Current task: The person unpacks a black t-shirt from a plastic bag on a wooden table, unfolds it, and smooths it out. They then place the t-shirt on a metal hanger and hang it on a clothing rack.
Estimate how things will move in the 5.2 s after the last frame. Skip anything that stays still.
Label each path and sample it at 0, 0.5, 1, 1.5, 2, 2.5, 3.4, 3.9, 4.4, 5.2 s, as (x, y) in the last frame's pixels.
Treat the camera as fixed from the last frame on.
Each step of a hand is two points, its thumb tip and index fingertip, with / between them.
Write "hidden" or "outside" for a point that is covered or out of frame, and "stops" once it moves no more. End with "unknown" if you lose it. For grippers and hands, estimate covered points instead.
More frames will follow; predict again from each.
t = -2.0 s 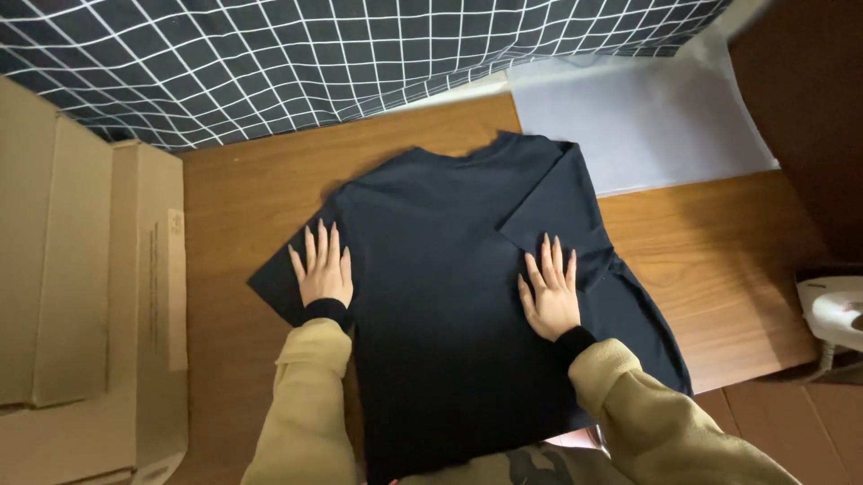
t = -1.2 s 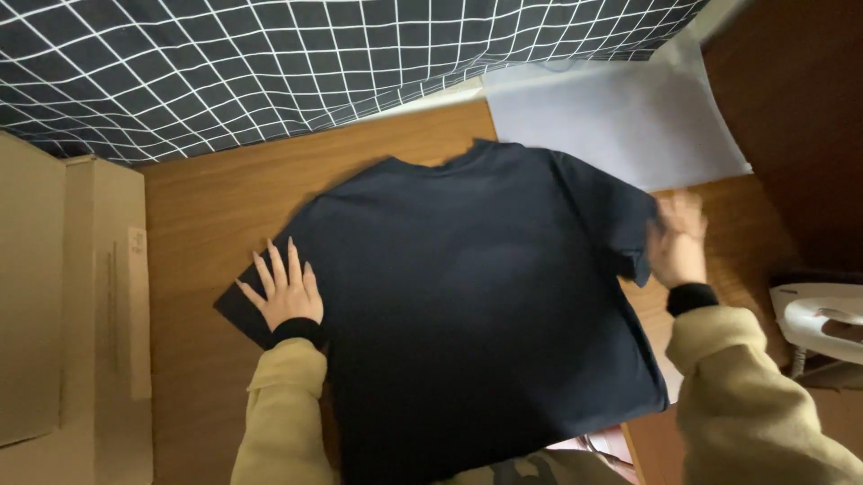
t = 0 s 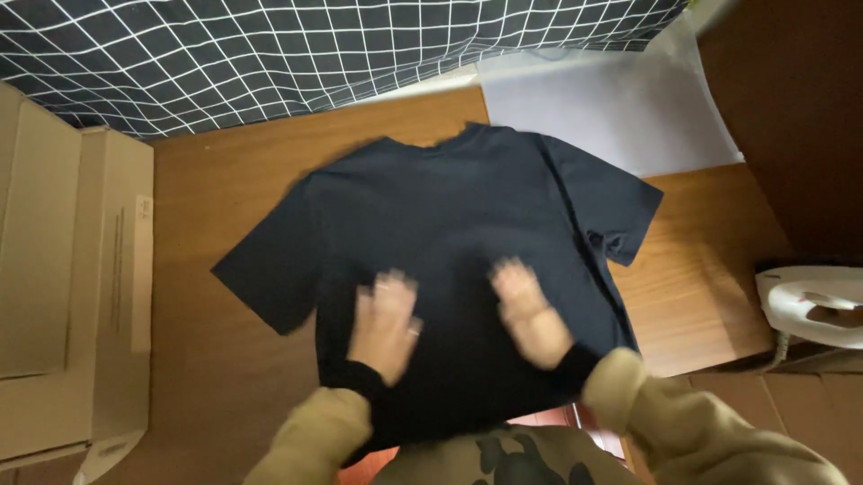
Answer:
black t-shirt: (452, 269) (452, 269) (452, 269) (452, 269) (452, 269) (452, 269) (461, 258) (455, 281) (476, 306) (577, 386)
left hand: (420, 321)/(412, 283) (404, 335)/(398, 295) (462, 309)/(462, 280) (384, 251)/(373, 221) (433, 245)/(437, 214) (392, 184)/(391, 153) (379, 155)/(362, 159) (345, 174)/(342, 163) (333, 220)/(326, 239) outside
right hand: (505, 298)/(498, 272) (543, 301)/(540, 267) (473, 307)/(459, 280) (529, 223)/(529, 193) (456, 238)/(442, 212) (473, 170)/(467, 137) (502, 153)/(518, 153) (551, 136)/(562, 178) (635, 119)/(635, 161) (696, 183)/(690, 227)

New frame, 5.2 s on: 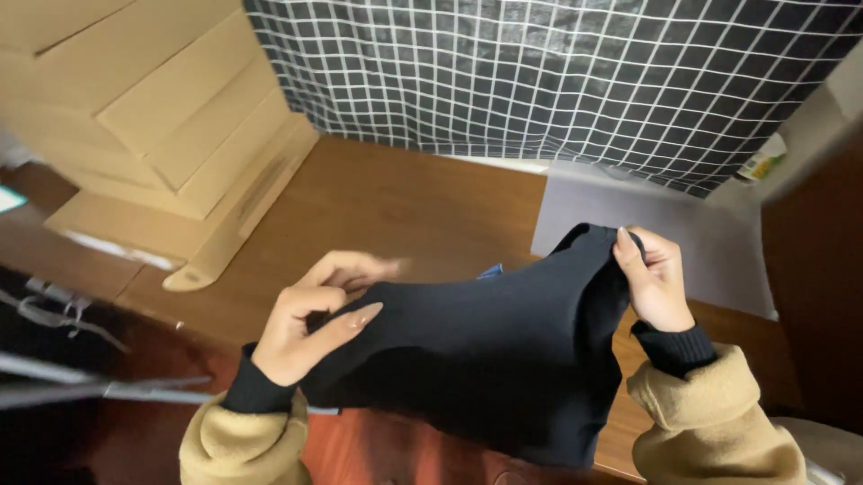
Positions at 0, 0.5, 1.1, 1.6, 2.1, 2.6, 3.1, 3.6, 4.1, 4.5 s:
black t-shirt: (485, 350) (453, 397) outside outside outside outside outside outside outside outside
left hand: (373, 319)/(336, 341) outside unknown
right hand: (623, 230)/(614, 264) (538, 257)/(527, 285) outside outside outside unknown

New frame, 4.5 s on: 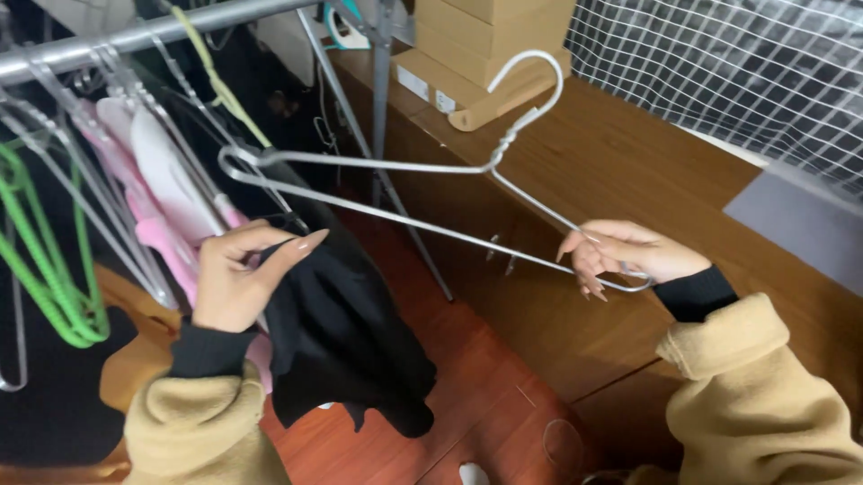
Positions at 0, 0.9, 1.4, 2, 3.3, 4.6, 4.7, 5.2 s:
black t-shirt: (344, 330) (337, 372) (300, 411) (137, 461) (192, 414) (252, 413) (265, 411) (251, 383)
silver metal hanger: (479, 191) (483, 256) (438, 261) (316, 297) (199, 249) (211, 316) (226, 311) (197, 296)
left hand: (310, 241)/(308, 252) (331, 306)/(327, 312) (290, 331)/(292, 331) (328, 305)/(303, 326) (1, 384)/outside (31, 424)/(32, 415) (49, 409)/(40, 403) (22, 407)/(32, 410)
right hand: (595, 240)/(563, 247) (584, 253)/(568, 277) (521, 248)/(518, 275) (403, 291)/(416, 316) (334, 358)/(344, 344) (377, 246)/(371, 263) (357, 264)/(351, 268) (402, 248)/(397, 247)

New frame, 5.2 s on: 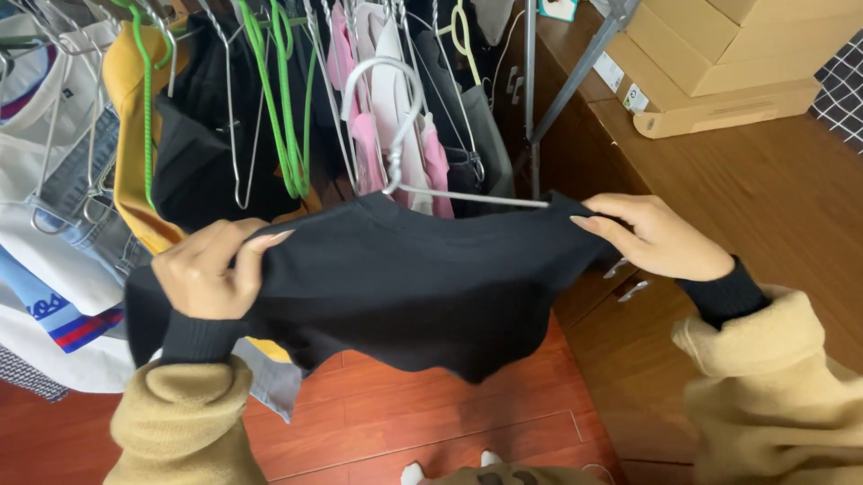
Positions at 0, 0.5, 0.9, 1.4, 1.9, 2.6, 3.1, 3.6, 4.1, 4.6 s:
black t-shirt: (411, 283) (431, 307) (443, 317) (454, 329) (459, 310) (551, 317) (701, 402) (688, 392) (599, 237) (534, 125)
silver metal hanger: (401, 193) (467, 226) (512, 214) (480, 238) (463, 221) (605, 243) (793, 317) (748, 265) (621, 124) outside
left hand: (271, 222)/(270, 229) (352, 256)/(337, 251) (293, 259)/(275, 260) (381, 273)/(356, 276) (352, 250)/(343, 249) (495, 238)/(481, 231) (670, 270)/(643, 268) (665, 239)/(664, 218) (544, 169)/(546, 144) (493, 154)/(501, 127)
right hand: (582, 225)/(572, 222) (541, 237)/(535, 238) (570, 225)/(562, 224) (542, 240)/(538, 244) (606, 263)/(603, 236) (748, 321)/(735, 275) outside (839, 393)/(796, 370) (649, 215)/(631, 223) (554, 76)/(546, 91)

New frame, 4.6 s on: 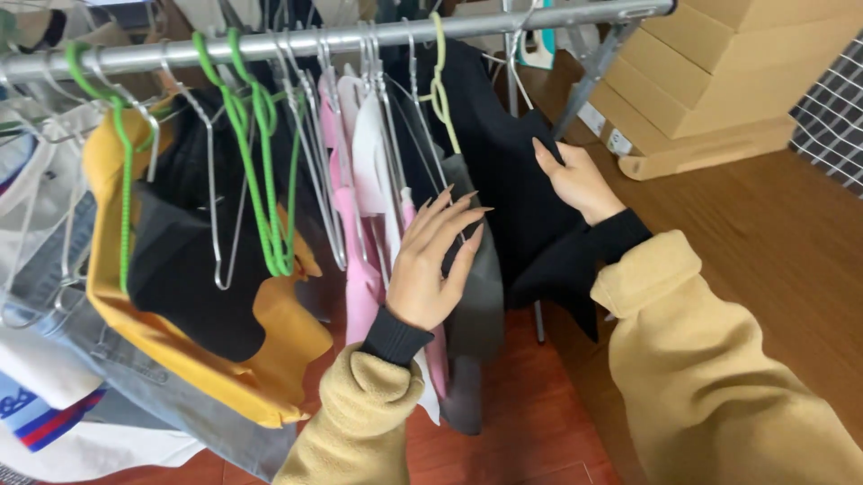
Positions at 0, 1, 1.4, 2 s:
black t-shirt: (519, 189) (514, 255) (494, 285) (494, 285)
silver metal hanger: (514, 70) (464, 99) hidden hidden
left hand: (477, 236)/(483, 209) (407, 264)/(416, 236) (405, 300)/(418, 273) (496, 332)/(512, 307)
right hand: (535, 143)/(528, 155) (475, 167)/(467, 173) (476, 212)/(483, 179) (527, 373)/(521, 321)

